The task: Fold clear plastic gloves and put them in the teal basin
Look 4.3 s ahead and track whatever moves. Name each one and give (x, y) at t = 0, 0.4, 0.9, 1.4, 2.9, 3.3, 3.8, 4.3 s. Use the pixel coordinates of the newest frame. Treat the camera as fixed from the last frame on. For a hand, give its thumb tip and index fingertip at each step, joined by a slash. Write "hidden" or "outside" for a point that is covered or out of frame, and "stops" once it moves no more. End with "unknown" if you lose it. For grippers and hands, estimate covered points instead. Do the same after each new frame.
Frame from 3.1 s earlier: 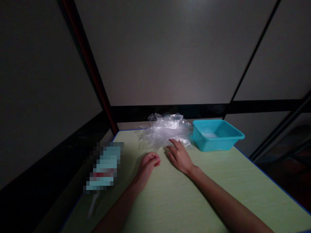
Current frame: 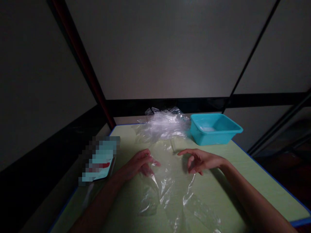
clear plastic glove: (173, 188) (179, 183) (177, 183) (173, 181) (169, 188) (173, 188) (171, 186) (170, 185)
left hand: (155, 158)/(149, 160) (155, 162)/(153, 162) (149, 166)/(146, 167) (141, 164)/(145, 159) (152, 192)/(157, 171) (175, 170)/(176, 155) (175, 171)/(175, 155) (158, 172)/(159, 156)
right hand: (192, 174)/(178, 155) (206, 162)/(186, 146) (189, 151)/(188, 142) (189, 146)/(190, 139) (177, 164)/(172, 151) (177, 164)/(172, 151) unknown

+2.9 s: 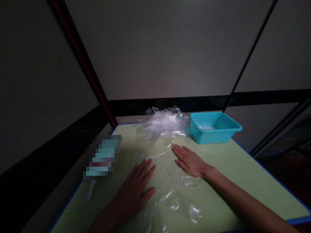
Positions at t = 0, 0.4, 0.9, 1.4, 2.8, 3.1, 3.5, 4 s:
left hand: (151, 188)/(156, 168) (173, 168)/(175, 153) (174, 168)/(174, 153) (157, 170)/(159, 154) (169, 168)/(167, 152) (157, 168)/(158, 155) unknown

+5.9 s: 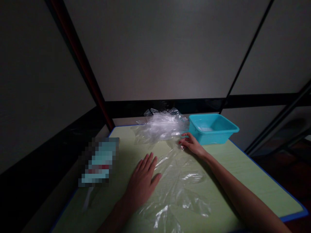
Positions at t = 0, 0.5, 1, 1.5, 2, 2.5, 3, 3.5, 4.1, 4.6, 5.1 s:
right hand: (180, 142)/(183, 137) (178, 149)/(180, 139) (179, 151)/(179, 141) (183, 145)/(183, 136) (181, 157)/(176, 150) (182, 158)/(177, 150) (183, 155)/(180, 147) (180, 163)/(175, 149) (181, 167)/(176, 150) (182, 164)/(178, 149) (182, 165)/(178, 148)

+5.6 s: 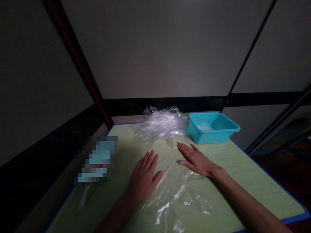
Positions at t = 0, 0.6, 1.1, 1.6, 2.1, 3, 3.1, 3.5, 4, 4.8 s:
left hand: (161, 172)/(159, 156) (160, 173)/(158, 157) (149, 177)/(147, 160) (176, 164)/(172, 149) (177, 168)/(174, 153) (155, 173)/(154, 157) (154, 173)/(152, 157) (147, 171)/(140, 157) (184, 164)/(179, 150) (159, 166)/(157, 152)

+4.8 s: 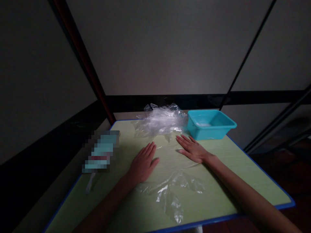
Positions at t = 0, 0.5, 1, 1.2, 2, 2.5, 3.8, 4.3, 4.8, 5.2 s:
right hand: (179, 152)/(176, 139) (179, 150)/(176, 137) (181, 145)/(179, 132) (167, 167)/(169, 146) (181, 172)/(181, 152) (181, 172)/(181, 152) (186, 168)/(183, 150) (183, 178)/(182, 153) (170, 201)/(172, 167) (171, 202)/(172, 168)

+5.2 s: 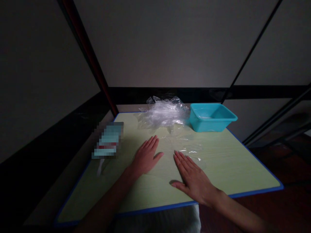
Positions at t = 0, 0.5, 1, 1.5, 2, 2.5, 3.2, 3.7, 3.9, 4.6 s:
clear plastic glove: (172, 155) (173, 156) (172, 156) (171, 157) (173, 158) (175, 158) (179, 153) (180, 153) (179, 153) (180, 150)
left hand: (161, 154)/(159, 140) (173, 153)/(170, 141) (166, 160)/(164, 146) (148, 165)/(148, 149) (155, 186)/(163, 166) (157, 186)/(166, 171) (156, 153)/(161, 152) (157, 149)/(161, 148) (156, 149)/(160, 149) (154, 148)/(158, 147)
right hand: (173, 185)/(174, 157) (173, 184)/(174, 157) (173, 184)/(173, 157) (180, 185)/(178, 157) (193, 203)/(182, 188) (196, 184)/(184, 181) (201, 151)/(196, 151) (200, 148)/(197, 148) (200, 149)/(196, 147) (205, 144)/(201, 144)

